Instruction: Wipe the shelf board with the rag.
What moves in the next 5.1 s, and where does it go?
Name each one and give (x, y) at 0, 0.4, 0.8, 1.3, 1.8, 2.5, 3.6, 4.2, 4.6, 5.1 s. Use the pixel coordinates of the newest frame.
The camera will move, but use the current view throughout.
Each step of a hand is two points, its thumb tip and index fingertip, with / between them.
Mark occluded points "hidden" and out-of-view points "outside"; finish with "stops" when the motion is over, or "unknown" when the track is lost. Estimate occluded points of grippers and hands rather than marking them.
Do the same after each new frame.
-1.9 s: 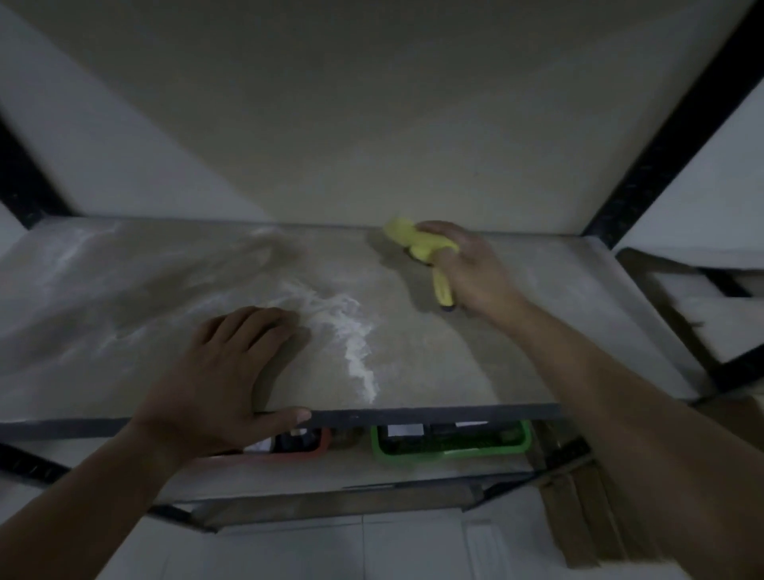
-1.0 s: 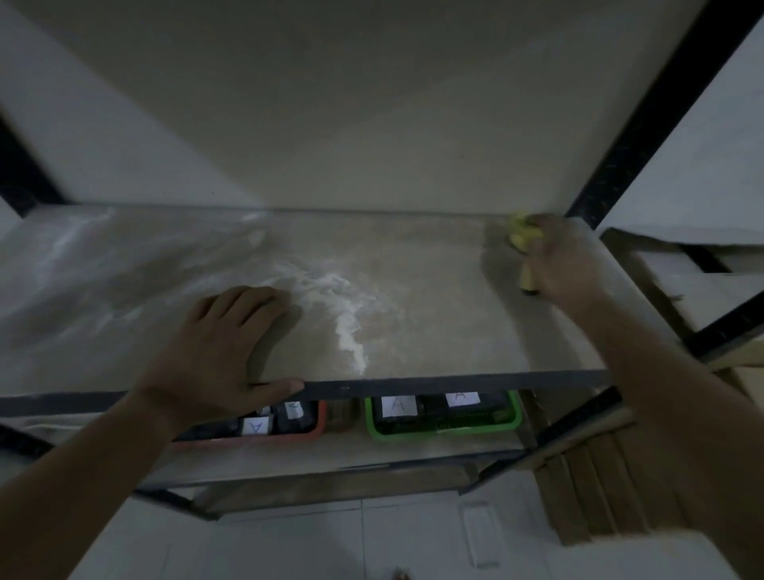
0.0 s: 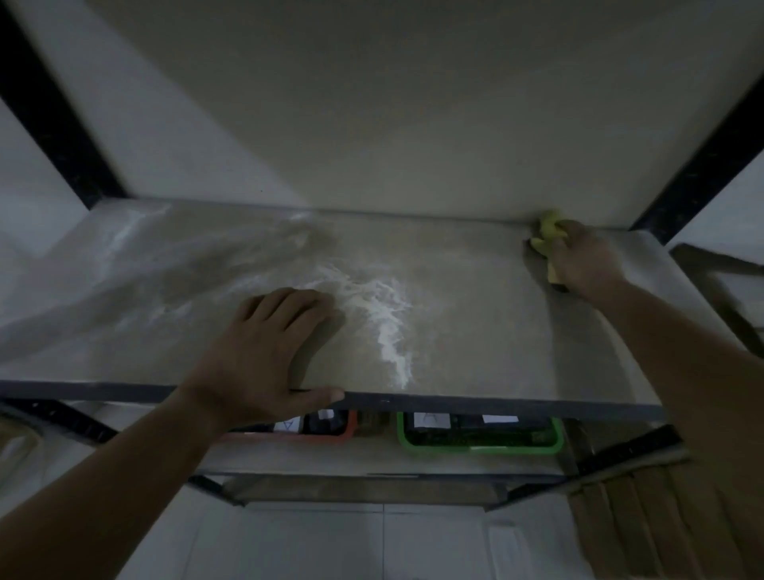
yellow rag: (550, 243) (352, 264) (610, 253) (476, 265) (532, 258) (358, 287) (370, 304) (391, 276) (302, 293) (406, 282)
left hand: (337, 391)/(320, 314) (340, 390)/(326, 313) (337, 391)/(320, 315) (338, 389)/(321, 315) (338, 390)/(322, 317) (340, 392)/(320, 311) (154, 385)/(179, 319) stops
right hand: (554, 241)/(562, 233) (362, 280)/(359, 251) (614, 252)/(610, 235) (483, 285)/(487, 256) (540, 259)/(525, 235) (370, 312)/(369, 273) (356, 329)/(379, 308) (402, 261)/(411, 267) (296, 308)/(316, 276) (403, 283)/(423, 260)

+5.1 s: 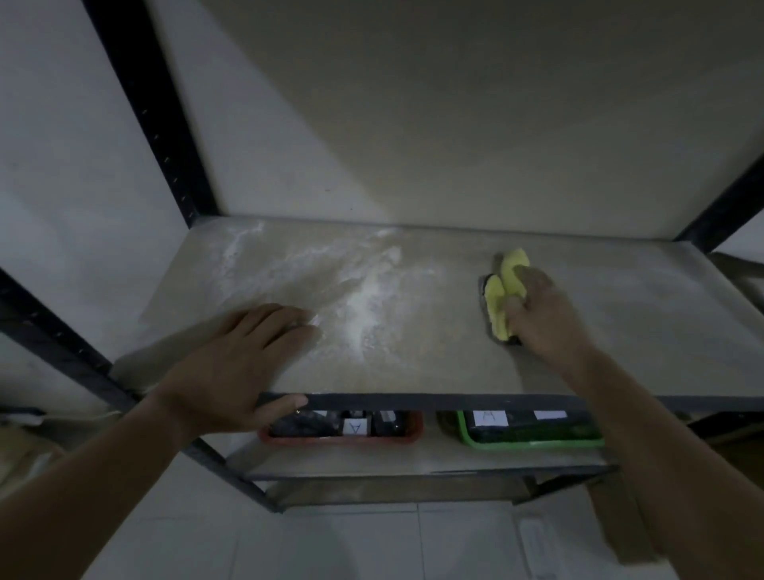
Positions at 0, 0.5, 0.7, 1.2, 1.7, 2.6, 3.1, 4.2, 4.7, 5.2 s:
yellow rag: (504, 293) (406, 279) (523, 236) (367, 250) (340, 266) (391, 294) (555, 265) (401, 314) (401, 305) (401, 297)
left hand: (303, 395)/(308, 331) (305, 394)/(311, 328) (304, 395)/(310, 330) (303, 375)/(310, 329) stops
right hand: (507, 295)/(515, 273) (413, 289)/(407, 255) (523, 245)/(528, 223) (375, 255)/(367, 235) (349, 269)/(330, 254) (395, 302)/(393, 274) (555, 278)/(560, 260) (401, 320)/(397, 300) unknown

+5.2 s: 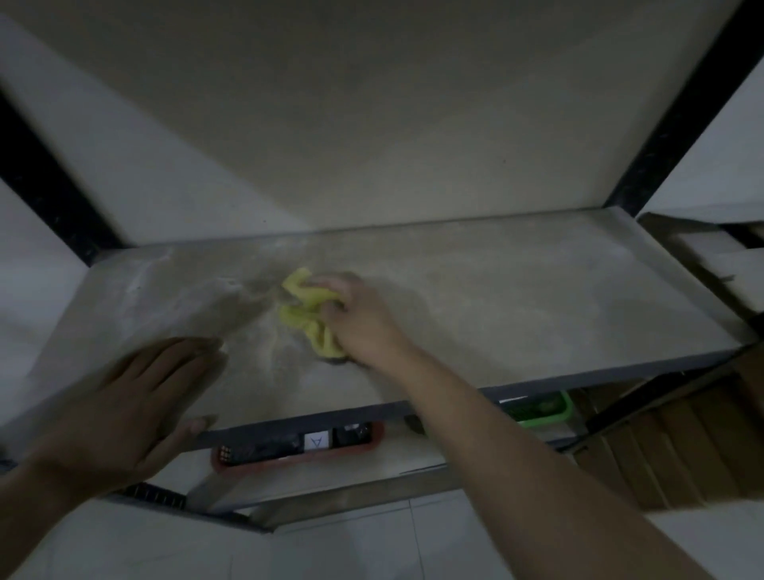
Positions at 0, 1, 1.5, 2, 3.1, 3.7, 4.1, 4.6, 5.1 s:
yellow rag: (310, 311) (452, 238) (291, 293) (259, 284) (313, 257) (197, 285) (372, 262) (280, 273) (155, 296)
left hand: (209, 407)/(213, 355) (208, 413)/(217, 358) (205, 412)/(212, 359) (18, 475)/outside outside outside outside outside outside
right hand: (331, 306)/(311, 287) (449, 236)/(453, 218) (308, 294)/(294, 268) (278, 300)/(263, 275) (307, 253)/(318, 231) (212, 274)/(196, 254) (375, 273)/(378, 250) (291, 270)/(276, 240) (137, 307)/(161, 285)

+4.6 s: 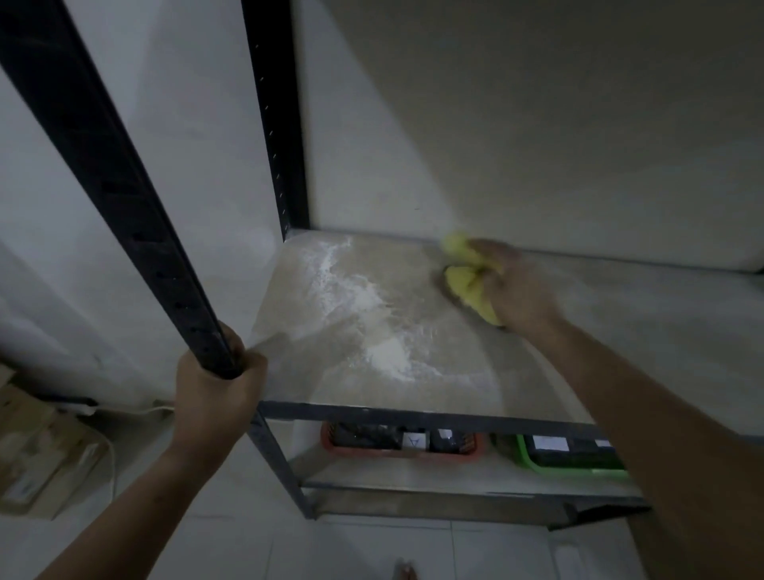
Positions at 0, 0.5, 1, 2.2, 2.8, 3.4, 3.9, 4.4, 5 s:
yellow rag: (470, 279) (359, 278) (611, 261) (574, 311) (354, 305) (477, 336) (308, 313) (585, 266) (361, 296)
right hand: (486, 278)/(472, 248) (351, 285)/(358, 269) (589, 264)/(615, 250) (587, 329)/(573, 293) (342, 325)/(362, 302) (470, 370)/(481, 313) (295, 342)/(315, 299) (591, 262)/(587, 258) (363, 295)/(354, 287)

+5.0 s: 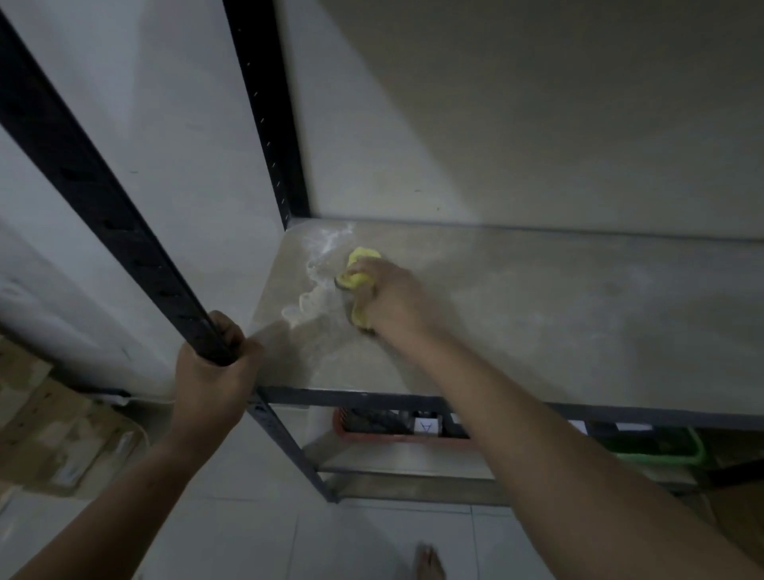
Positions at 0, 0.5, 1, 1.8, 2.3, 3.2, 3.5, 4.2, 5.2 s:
yellow rag: (358, 281) (604, 292) (347, 312) (505, 248) (409, 222) (353, 223) (272, 240) (391, 299) (368, 303)
left hand: (253, 348)/(229, 356) (255, 349)/(229, 355) (248, 350)/(226, 353) (250, 353)/(226, 352) (253, 350)/(230, 357) (253, 344)/(231, 362) (253, 344)/(235, 361) (180, 312)/(224, 318) (170, 308)/(215, 319)
right hand: (359, 280)/(351, 273) (609, 314)/(607, 281) (363, 321)/(354, 284) (487, 269)/(501, 250) (410, 241)/(411, 216) (359, 237)/(362, 214) (274, 265)/(272, 243) (387, 311)/(396, 273) (369, 330)/(363, 271)

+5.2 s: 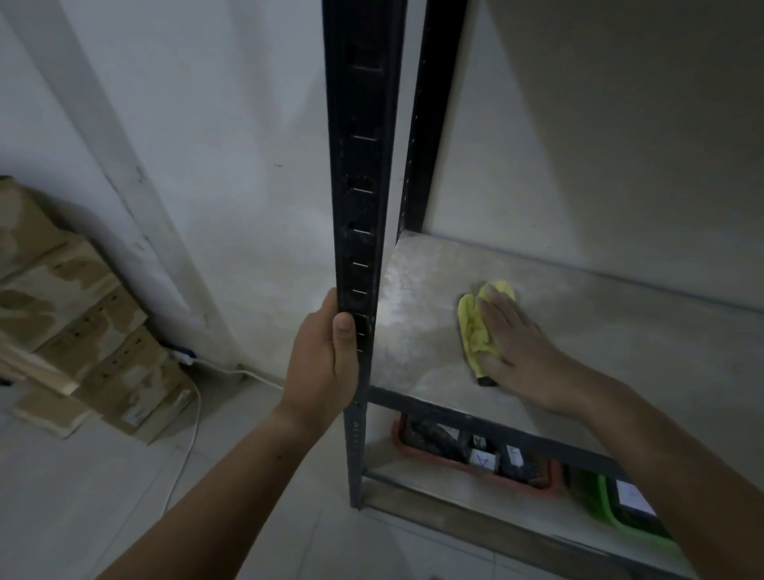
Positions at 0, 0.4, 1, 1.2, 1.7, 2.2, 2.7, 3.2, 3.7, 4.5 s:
yellow rag: (479, 328) (382, 273) (480, 334) (398, 299) (490, 268) (422, 271) (515, 258) (493, 259) (564, 308) (555, 289)
right hand: (476, 354)/(478, 295) (346, 306)/(348, 300) (473, 366)/(474, 317) (389, 326)/(394, 288) (501, 264)/(507, 255) (424, 289)/(424, 275) (522, 271)/(532, 252) (501, 267)/(497, 244) (564, 327)/(573, 299) (564, 303)/(573, 267)

